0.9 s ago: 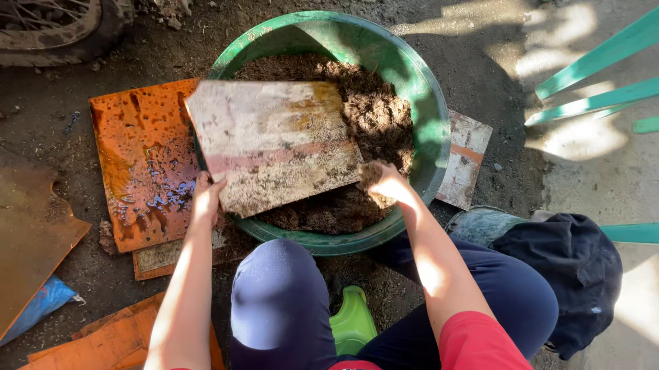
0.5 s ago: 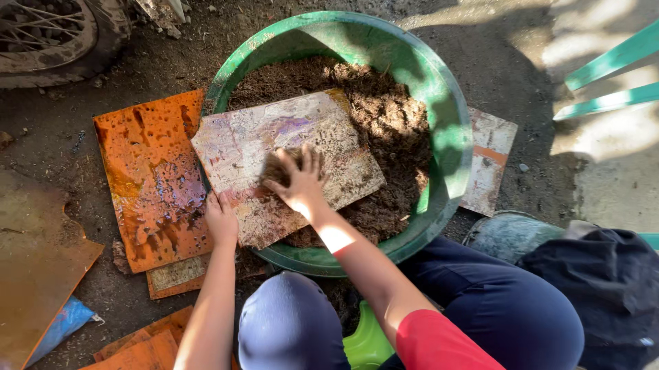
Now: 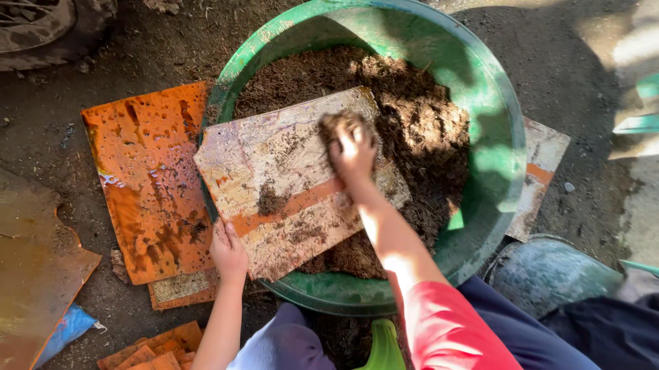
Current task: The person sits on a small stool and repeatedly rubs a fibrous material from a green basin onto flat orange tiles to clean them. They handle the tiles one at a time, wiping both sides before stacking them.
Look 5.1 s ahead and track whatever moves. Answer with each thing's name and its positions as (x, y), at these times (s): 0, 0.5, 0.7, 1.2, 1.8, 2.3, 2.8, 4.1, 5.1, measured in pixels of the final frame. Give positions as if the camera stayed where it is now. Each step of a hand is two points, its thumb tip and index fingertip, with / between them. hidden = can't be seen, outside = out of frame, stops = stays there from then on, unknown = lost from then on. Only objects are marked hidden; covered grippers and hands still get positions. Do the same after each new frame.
handful of brown fibrous material: (342, 131) (339, 150) (266, 188) (294, 105) (416, 108) (441, 160) (339, 186) (433, 190) (398, 161)
left hand: (229, 223)/(226, 216) (236, 220)/(231, 214) (236, 218)/(230, 210) (233, 225)/(231, 230) (238, 221)/(238, 227) (239, 214)/(239, 219) (240, 204)/(239, 208) (239, 213)/(231, 213) (233, 223)/(229, 228)
right hand: (333, 141)/(338, 123) (327, 154)/(329, 132) (252, 203)/(259, 171) (285, 113)/(287, 101) (397, 124)/(408, 99) (433, 170)/(425, 146) (328, 208)/(331, 172) (407, 196)/(420, 177) (378, 155)/(393, 143)

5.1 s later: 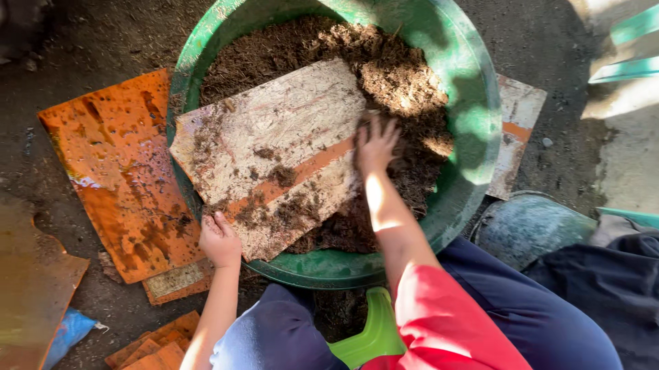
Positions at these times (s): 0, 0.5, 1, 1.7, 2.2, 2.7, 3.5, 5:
whitish tile with orange stripe: (272, 156) (282, 153) (294, 149) (296, 148) (289, 148) stops
handful of brown fibrous material: (378, 132) (325, 166) (254, 114) (223, 132) (271, 140) (304, 166) (283, 194) (323, 183)
left hand: (217, 212)/(214, 218) (222, 206)/(225, 217) (233, 197)/(232, 202) (231, 198)/(231, 197) (225, 201)/(219, 189) (225, 202)/(217, 190) (223, 204)/(213, 195) (232, 192)/(222, 185)
right hand: (358, 128)/(371, 114) (309, 170)/(319, 149) (233, 119)/(235, 94) (213, 147)/(192, 136) (263, 164)/(254, 153) (296, 191)/(287, 179) (272, 217)/(263, 197) (309, 206)/(307, 173)

